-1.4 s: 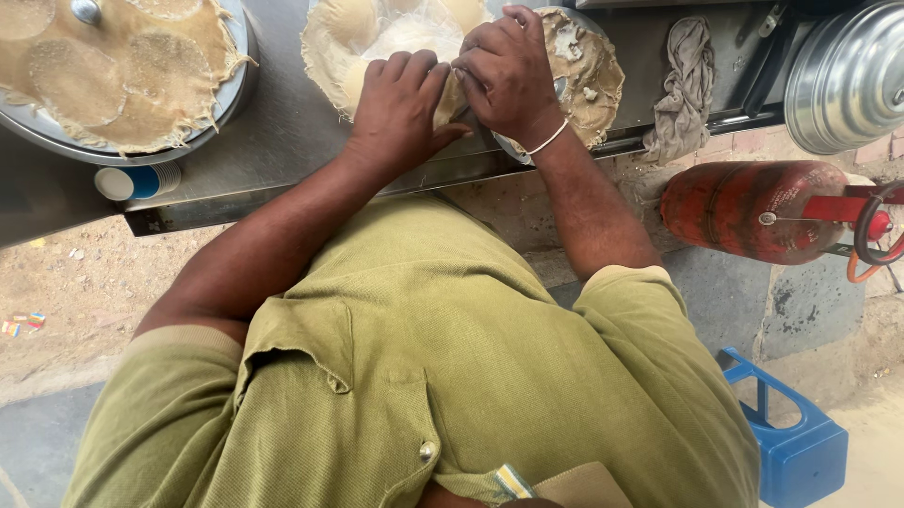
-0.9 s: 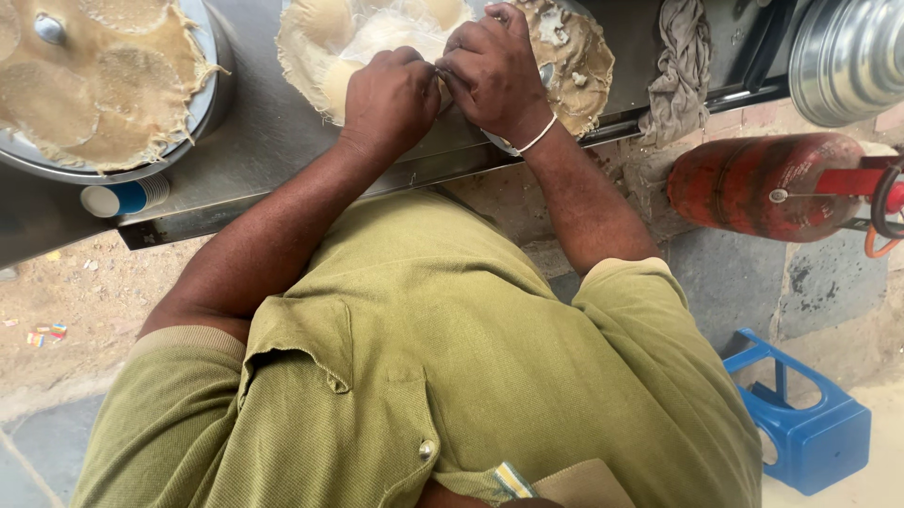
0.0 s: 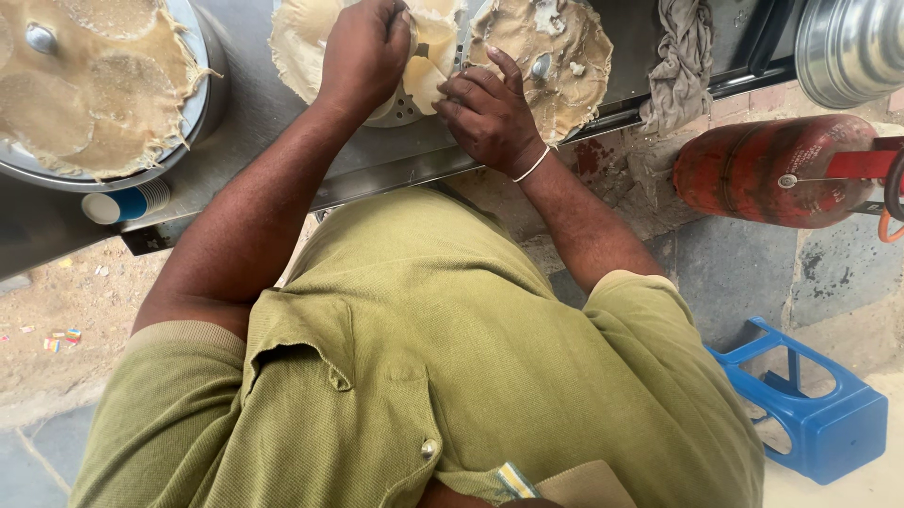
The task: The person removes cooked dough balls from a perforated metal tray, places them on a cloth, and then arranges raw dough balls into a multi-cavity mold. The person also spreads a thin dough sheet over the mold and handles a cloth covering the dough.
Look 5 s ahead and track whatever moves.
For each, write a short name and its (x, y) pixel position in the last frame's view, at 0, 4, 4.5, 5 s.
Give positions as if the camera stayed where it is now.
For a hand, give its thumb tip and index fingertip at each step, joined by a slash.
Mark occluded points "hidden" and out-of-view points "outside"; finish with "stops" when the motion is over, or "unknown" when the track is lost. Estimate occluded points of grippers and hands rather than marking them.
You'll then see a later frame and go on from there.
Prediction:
cream muslin cloth: (410, 40) hidden (547, 85) (565, 138)
round white idli: hidden (501, 20) (704, 104) (697, 145)
right hand: (442, 111)/(437, 104) (545, 2)/outside (755, 121)/(727, 63) (733, 154)/(716, 106)

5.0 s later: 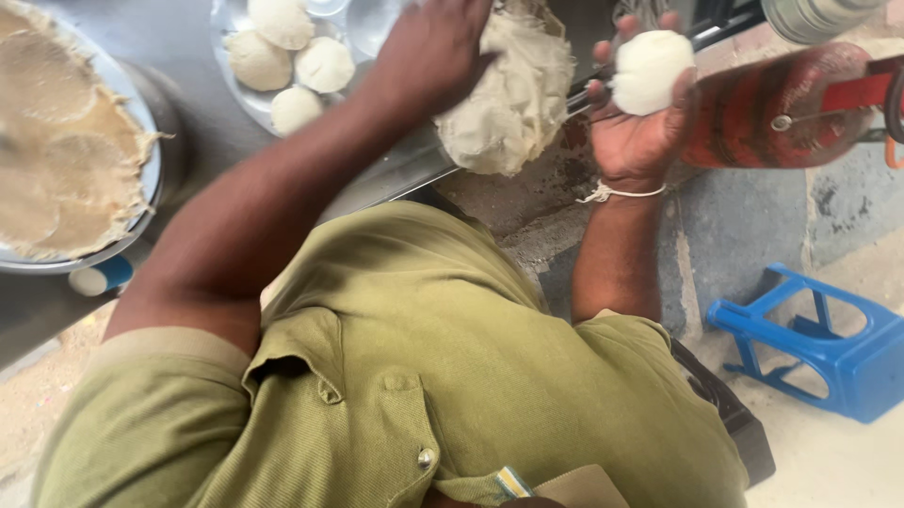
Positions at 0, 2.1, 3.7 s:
cream muslin cloth: (508, 96) outside outside
round beige idli: (258, 59) (258, 59) (269, 3)
left hand: (496, 61)/(482, 22) (268, 180)/(251, 156) (273, 176)/(261, 154)
right hand: (691, 73)/(665, 25) outside (301, 44)/outside

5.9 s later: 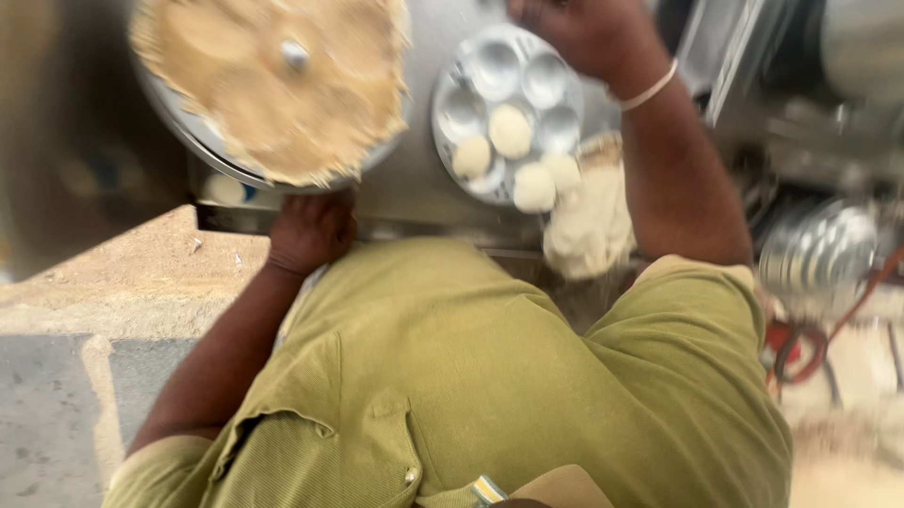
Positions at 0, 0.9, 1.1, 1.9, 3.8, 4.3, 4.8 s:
round white idli: (510, 131) (491, 138) (473, 156) hidden hidden hidden hidden
round white idli: (472, 157) (472, 157) (454, 166) (461, 169) hidden hidden hidden
left hand: (350, 218)/(351, 192) (348, 222)/(348, 197) (348, 222)/(349, 199) (348, 223)/(350, 200) (333, 202)/(334, 171) (337, 207)/(336, 180) (356, 200)/(357, 177)

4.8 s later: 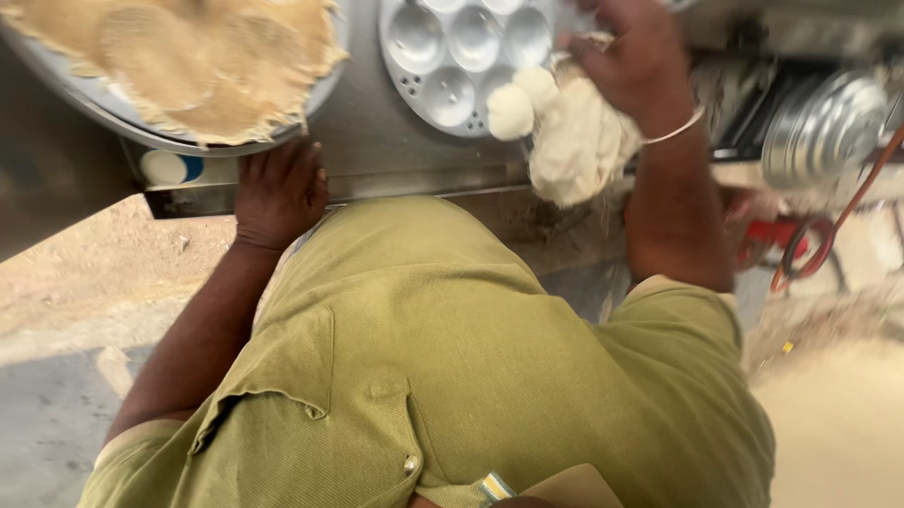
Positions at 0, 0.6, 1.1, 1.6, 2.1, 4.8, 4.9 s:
round white idli: (510, 111) (510, 111) (489, 118) (571, 75) (485, 108) hidden hidden
round white idli: (535, 89) (535, 89) (535, 89) (535, 89) (506, 77) hidden hidden
left hand: (317, 173)/(312, 147) (314, 175)/(309, 153) (309, 173)/(305, 152) (304, 173)/(297, 152) (307, 172)/(301, 152) (300, 171)/(295, 141) (304, 172)/(301, 143)
right hand: (569, 42)/(583, 8) (507, 141)/(474, 77) (501, 134)/(477, 93) (581, 72)/(573, 50) (474, 121)/(490, 87) unknown

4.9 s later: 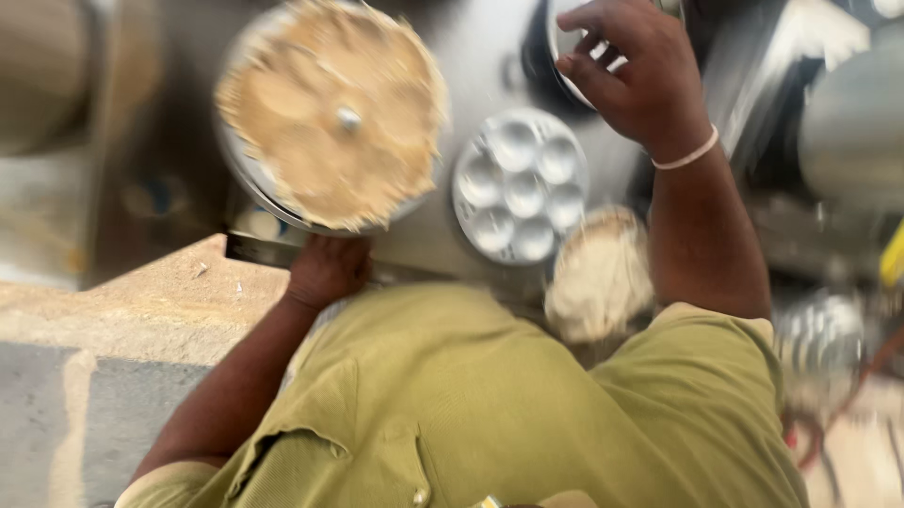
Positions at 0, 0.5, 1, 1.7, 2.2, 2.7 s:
left hand: (364, 257)/(367, 234) (366, 266)/(368, 248) (351, 268)/(354, 252) (345, 269)/(347, 253) (344, 265)/(345, 251) (398, 275)/(411, 263)
right hand: (570, 54)/(578, 27) (679, 275)/(688, 266) (641, 273)/(645, 266) (617, 241)/(625, 238) (604, 289)/(607, 287) (592, 283)/(607, 276)

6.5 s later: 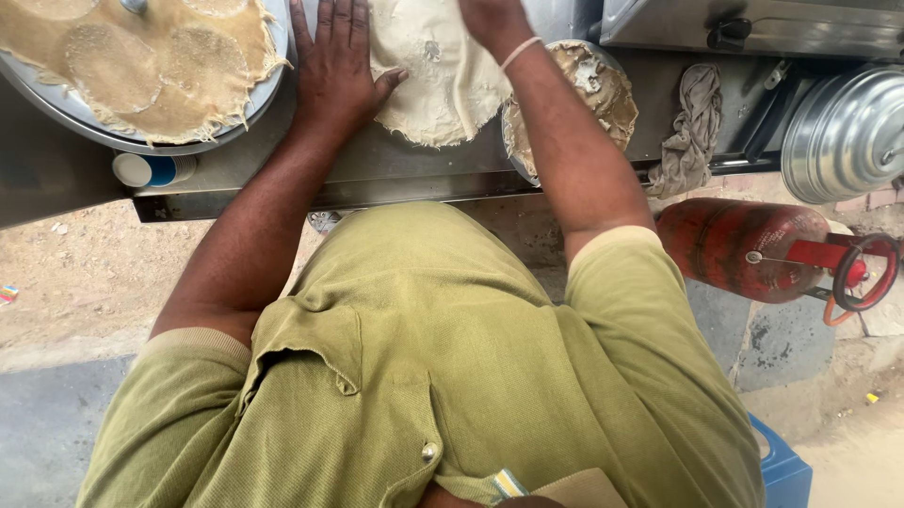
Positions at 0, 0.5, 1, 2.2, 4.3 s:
cream muslin cloth: (431, 68) (449, 75) (434, 69) (416, 77) (434, 67)
left hand: (404, 72)/outside (417, 97)/(404, 25) (419, 99)/(399, 19) (326, 199)/(319, 175) (411, 104)/(371, 39)

